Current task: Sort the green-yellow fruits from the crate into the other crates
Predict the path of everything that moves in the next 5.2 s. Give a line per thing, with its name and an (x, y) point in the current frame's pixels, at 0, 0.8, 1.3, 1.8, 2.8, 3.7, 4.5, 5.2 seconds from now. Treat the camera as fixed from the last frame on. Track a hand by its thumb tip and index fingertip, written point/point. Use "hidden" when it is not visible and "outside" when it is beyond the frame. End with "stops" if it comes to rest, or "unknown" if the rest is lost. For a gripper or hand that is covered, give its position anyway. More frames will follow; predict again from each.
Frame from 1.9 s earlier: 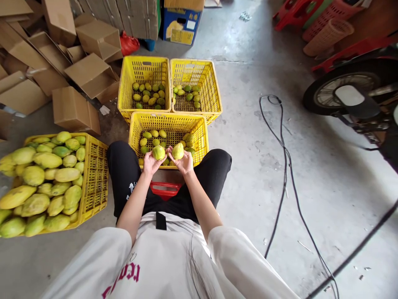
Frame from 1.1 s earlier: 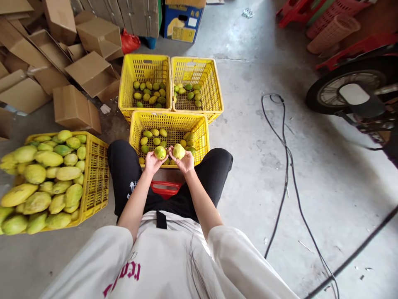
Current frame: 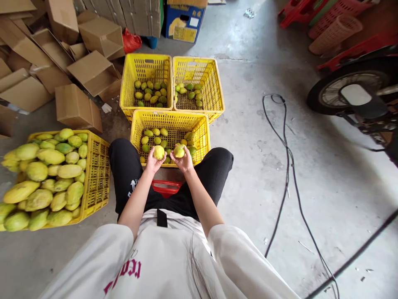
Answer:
yellow-green lemon: (159, 153) (159, 153) (162, 157) (172, 165) (166, 149) (164, 147) (159, 148) (166, 148)
bumpy yellow lemon: (179, 151) (178, 151) (181, 157) (187, 162) (183, 148) (186, 147) (183, 144) (187, 147)
left hand: (154, 146)/(160, 145) (154, 150)/(160, 146) (159, 150)/(162, 150) (170, 158)/(172, 158) (157, 143)/(165, 138) (155, 142)/(163, 136) (151, 143)/(158, 136) (156, 143)/(163, 137)
right hand: (181, 146)/(179, 146) (181, 150)/(179, 146) (182, 153)/(182, 151) (187, 155)/(187, 155) (189, 142)/(183, 141) (191, 145)/(186, 138) (188, 143)/(184, 135) (192, 143)/(188, 140)

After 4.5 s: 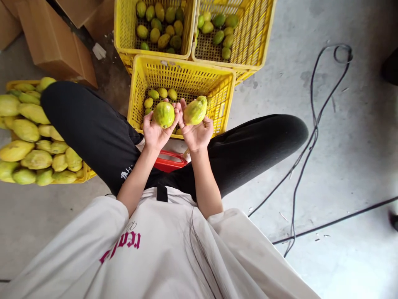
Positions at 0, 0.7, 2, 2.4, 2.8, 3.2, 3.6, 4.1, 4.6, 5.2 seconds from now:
yellow-green lemon: (164, 115) (172, 116) (170, 112) (168, 116) (166, 113) (168, 119) (173, 119) (168, 118) stops
bumpy yellow lemon: (195, 111) (201, 117) (201, 114) (196, 116) (190, 112) (193, 118) (199, 121) (190, 121) (195, 118) (194, 120)
left hand: (153, 108)/(163, 98) (160, 108)/(170, 100) (159, 110)/(169, 100) (157, 110)/(168, 102) (157, 112)/(167, 101) (161, 110)/(169, 105) (161, 110)/(172, 102) (160, 110)/(172, 104) (159, 111)/(172, 105) (160, 110)/(167, 104)
right hand: (203, 111)/(199, 99) (208, 111)/(203, 107) (212, 112)/(204, 105) (205, 110)/(199, 108) (199, 110)/(195, 104) (199, 110)/(193, 108) (213, 111)/(204, 104) (200, 115)/(197, 103) (206, 113)/(200, 105) (201, 110)/(198, 105)

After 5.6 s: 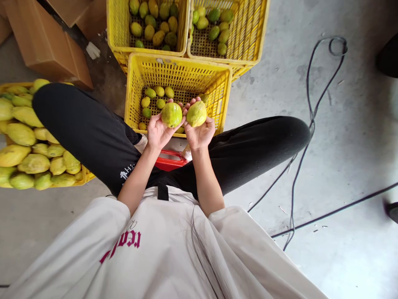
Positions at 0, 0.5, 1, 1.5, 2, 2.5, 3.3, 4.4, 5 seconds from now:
yellow-green lemon: (172, 115) (168, 118) (166, 116) (169, 114) (164, 118) (170, 113) (169, 116) (160, 116) (167, 115)
left hand: (159, 111)/(166, 98) (156, 108)/(168, 101) (156, 107)/(169, 102) (159, 113)/(167, 99) (153, 108)/(165, 103) (157, 110)/(168, 99) (156, 110)/(171, 100) (149, 109)/(160, 104) (157, 109)/(168, 106)
right hand: (206, 112)/(205, 98) (208, 108)/(202, 99) (204, 109)/(199, 100) (209, 108)/(203, 100) (208, 107)/(201, 101) (208, 110)/(205, 101) (207, 109)/(203, 100) (209, 105)/(202, 104) (203, 108)/(197, 108)

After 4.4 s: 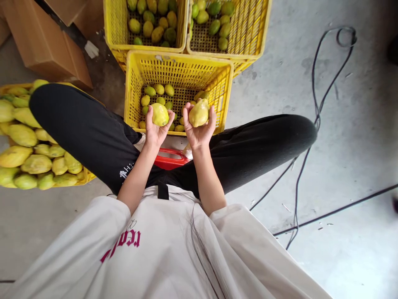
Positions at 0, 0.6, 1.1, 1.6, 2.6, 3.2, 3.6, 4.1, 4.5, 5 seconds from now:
yellow-green lemon: (159, 115) (167, 114) (166, 120) (163, 112) (165, 117) (158, 113) (168, 125) (169, 120) (173, 121) (169, 123)
bumpy yellow lemon: (199, 113) (192, 114) (185, 121) (187, 111) (192, 113) (197, 108) (185, 122) (190, 120) stops
left hand: (149, 107)/(160, 102) (156, 108)/(167, 104) (160, 108)/(167, 106) (154, 104)/(167, 101) (159, 106)/(170, 103) (150, 103)/(161, 100) (166, 113)/(168, 115) (179, 121)/(173, 110) (183, 124)/(180, 113) (171, 110)/(168, 115)
right hand: (209, 102)/(202, 101) (203, 106)/(197, 106) (188, 107)/(188, 110) (196, 106)/(191, 105) (198, 103)/(192, 104) (208, 103)/(199, 103) (185, 111)/(185, 116) (184, 114)/(189, 113) (195, 112)/(193, 110) (193, 109)/(191, 113)

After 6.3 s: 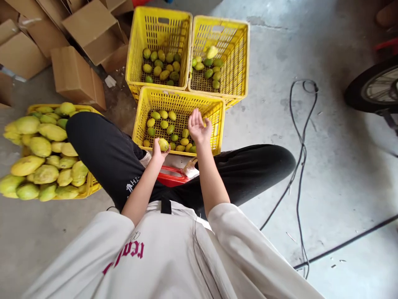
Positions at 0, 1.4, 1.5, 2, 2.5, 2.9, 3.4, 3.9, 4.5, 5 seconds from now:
left hand: (158, 138)/(160, 141) (173, 147)/(171, 149) (172, 149)/(168, 153) (175, 149)/(167, 152) (174, 147)/(168, 149) (173, 148)/(167, 150) (170, 147)/(169, 147) (162, 146)/(161, 147) (172, 140)/(171, 144) (163, 137)/(161, 140)
right hand: (203, 119)/(202, 113) (185, 143)/(185, 142) (181, 148)/(180, 151) (178, 149)/(180, 155) (179, 147)/(180, 152) (178, 148)/(179, 153) (178, 145)/(178, 149) (189, 145)/(191, 143) (183, 138)/(186, 138) (174, 137)/(174, 136)

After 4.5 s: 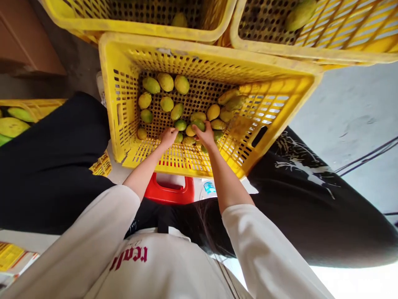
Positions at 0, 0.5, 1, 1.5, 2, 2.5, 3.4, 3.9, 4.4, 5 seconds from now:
light green lemon: (164, 135) (164, 135) (162, 132) (157, 136) (159, 205) (176, 215) (190, 213) (190, 214) (190, 208) (186, 195)
dark green lemon: (180, 125) (178, 124) (178, 123) (209, 111) (275, 220) (218, 199) (224, 196) (222, 174) (237, 183) (220, 177)
left hand: (175, 129)/(175, 131) (163, 123)/(161, 123) (168, 128)/(162, 127) (166, 139)/(157, 129) (135, 146)/(170, 153) (182, 176)/(188, 171) (186, 177)/(197, 177) (204, 189)/(200, 173) (182, 169)/(201, 170) (182, 161)/(194, 151)
right hand: (193, 127)/(198, 122) (178, 125)/(180, 119) (172, 127)/(178, 118) (196, 124)/(205, 108) (314, 254)/(275, 184) (241, 215)/(224, 177) (229, 215)/(224, 166) (253, 182)/(219, 153) (273, 203)/(217, 155) (255, 188)/(222, 156)

